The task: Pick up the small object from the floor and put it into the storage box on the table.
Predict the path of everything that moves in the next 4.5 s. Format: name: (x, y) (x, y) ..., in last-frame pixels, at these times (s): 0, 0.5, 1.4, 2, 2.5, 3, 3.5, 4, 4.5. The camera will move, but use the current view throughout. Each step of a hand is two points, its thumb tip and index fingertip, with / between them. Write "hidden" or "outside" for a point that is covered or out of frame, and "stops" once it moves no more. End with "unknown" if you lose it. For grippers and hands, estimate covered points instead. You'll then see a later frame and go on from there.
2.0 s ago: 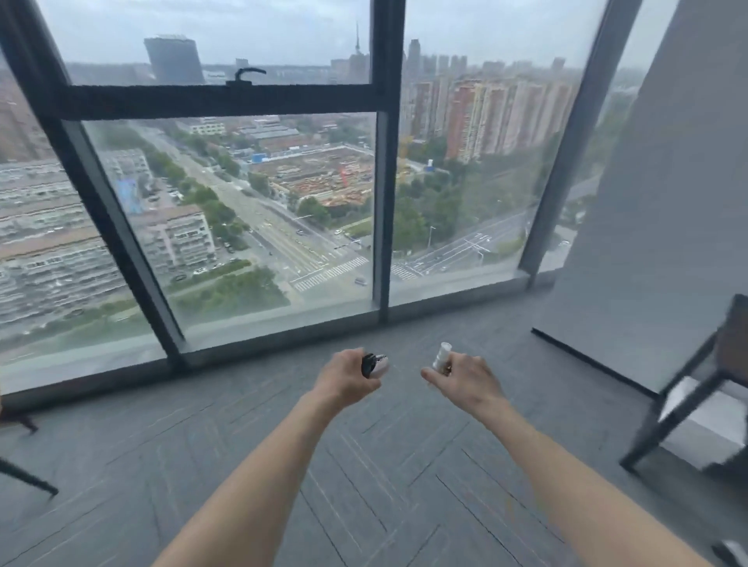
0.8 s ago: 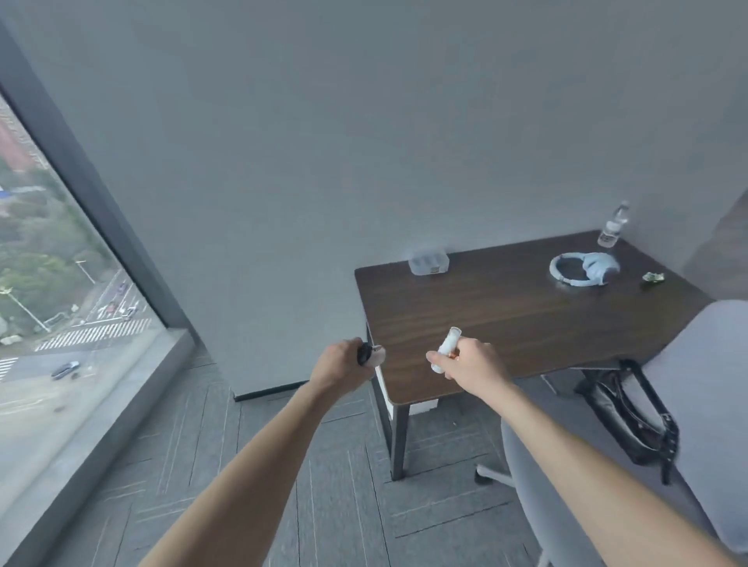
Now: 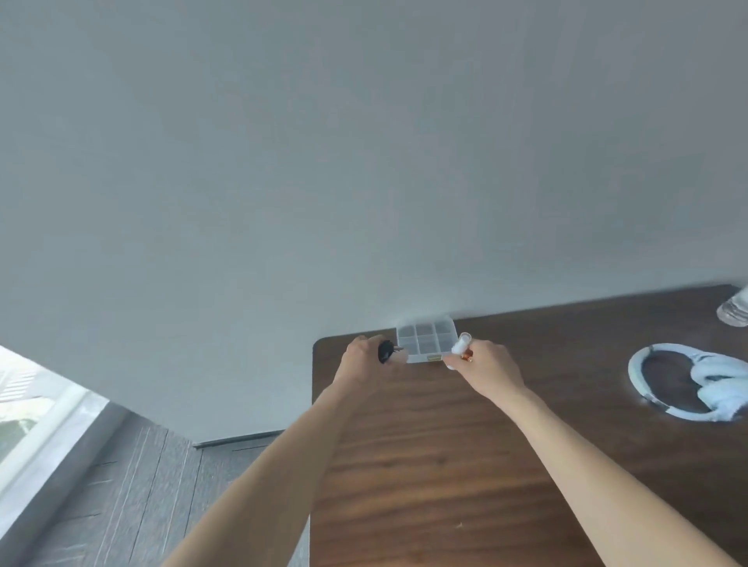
small pink stapler: (399, 355) (399, 329) (410, 330) (405, 326) stops
coiled black cable: (385, 351) (391, 317) (405, 327) (392, 322) (401, 333) (401, 334) (404, 341) stops
bunch of black and gold batteries: hidden (439, 319) hidden hidden (430, 345) stops
small white bottle: (459, 347) (435, 311) (425, 322) stops
left hand: (399, 356)/(379, 362) (400, 318)/(392, 319) (408, 326)/(400, 317) (402, 321)/(394, 325) (409, 332)/(406, 330) (407, 329)/(402, 328) (401, 335)/(394, 336) (392, 346)/(381, 342) (293, 424)/(281, 414)
right hand: (447, 358)/(458, 370) (428, 316)/(437, 322) (415, 322)/(426, 331) (437, 334)/(436, 340) (432, 341)/(431, 345) (434, 341)/(430, 338) (438, 342)/(435, 339) (430, 337)/(427, 335) (322, 400)/(321, 394)

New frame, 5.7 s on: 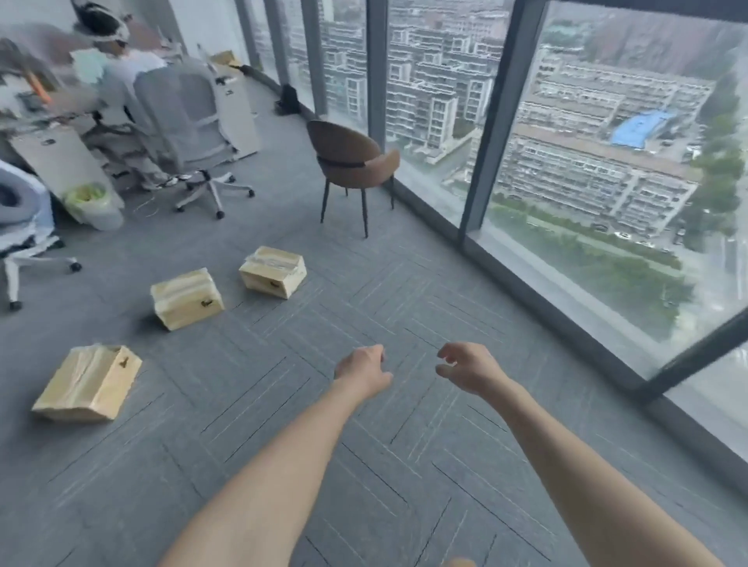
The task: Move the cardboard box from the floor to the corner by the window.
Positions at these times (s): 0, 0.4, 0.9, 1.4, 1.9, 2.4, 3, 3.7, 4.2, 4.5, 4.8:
cardboard box with loose crinkled tape: (273, 271) (273, 271) (273, 271) (273, 271) (273, 271) (273, 271) (273, 271) (280, 265) (292, 228) (321, 187) (365, 140)
left hand: (390, 372)/(381, 360) (279, 299)/(269, 295) (248, 235)/(241, 234) (211, 203)/(208, 204) (222, 199)/(221, 199) (230, 226)/(231, 226) (245, 274)/(242, 272) (255, 274)/(254, 271) (271, 224)/(271, 223) (296, 183)/(301, 177) (337, 138)/(345, 126)
right hand: (439, 369)/(440, 358) (319, 287)/(321, 282) (286, 225)/(286, 225) (252, 201)/(255, 202) (261, 198)/(264, 202) (264, 228)/(268, 232) (274, 279)/(289, 282) (276, 275)/(290, 273) (291, 233)/(305, 233) (315, 192)/(330, 191) (350, 147)/(366, 149)

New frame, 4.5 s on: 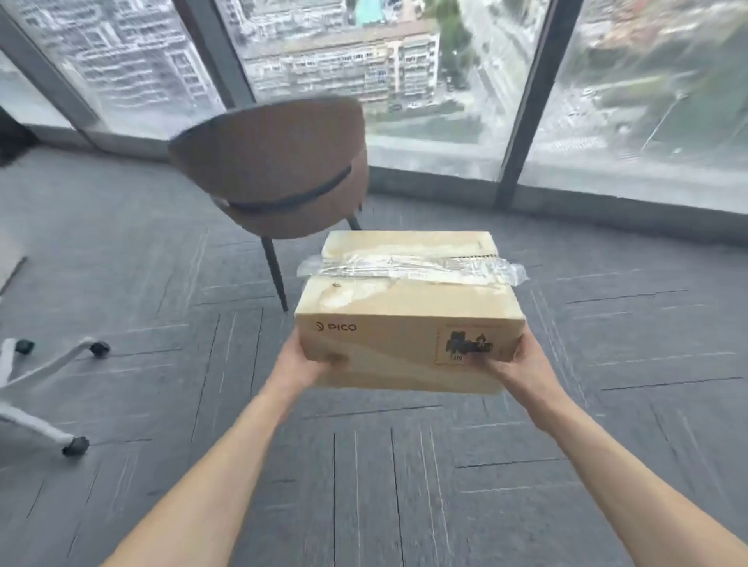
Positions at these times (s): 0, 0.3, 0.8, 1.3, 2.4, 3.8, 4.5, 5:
cardboard box with loose crinkled tape: (409, 310) outside hidden hidden hidden outside outside outside
left hand: (351, 361)/(327, 325) (697, 125)/(672, 39) unknown
right hand: (462, 357)/(488, 316) outside unknown

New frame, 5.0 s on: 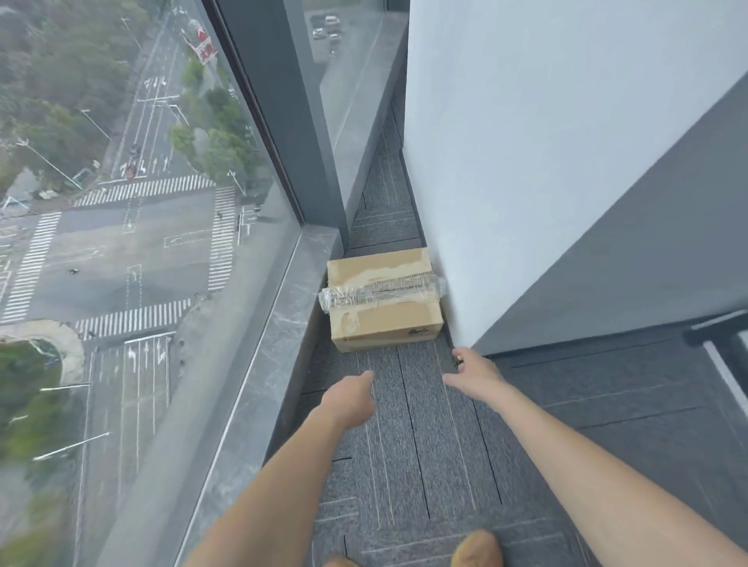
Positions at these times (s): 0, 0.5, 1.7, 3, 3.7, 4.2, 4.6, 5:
left hand: (369, 396)/(368, 377) outside unknown

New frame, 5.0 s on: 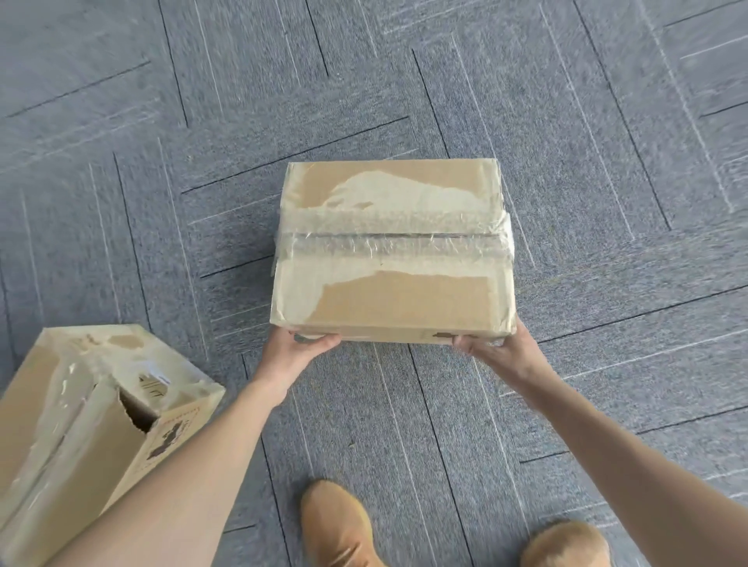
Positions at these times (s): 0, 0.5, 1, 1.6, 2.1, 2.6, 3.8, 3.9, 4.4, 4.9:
cardboard box with flat tape: (394, 250) (490, 140) hidden hidden hidden hidden hidden hidden hidden hidden
left hand: (344, 340)/(323, 318) (392, 222)/(338, 182) unknown
right hand: (451, 344)/(468, 307) (627, 238)/(638, 192) unknown

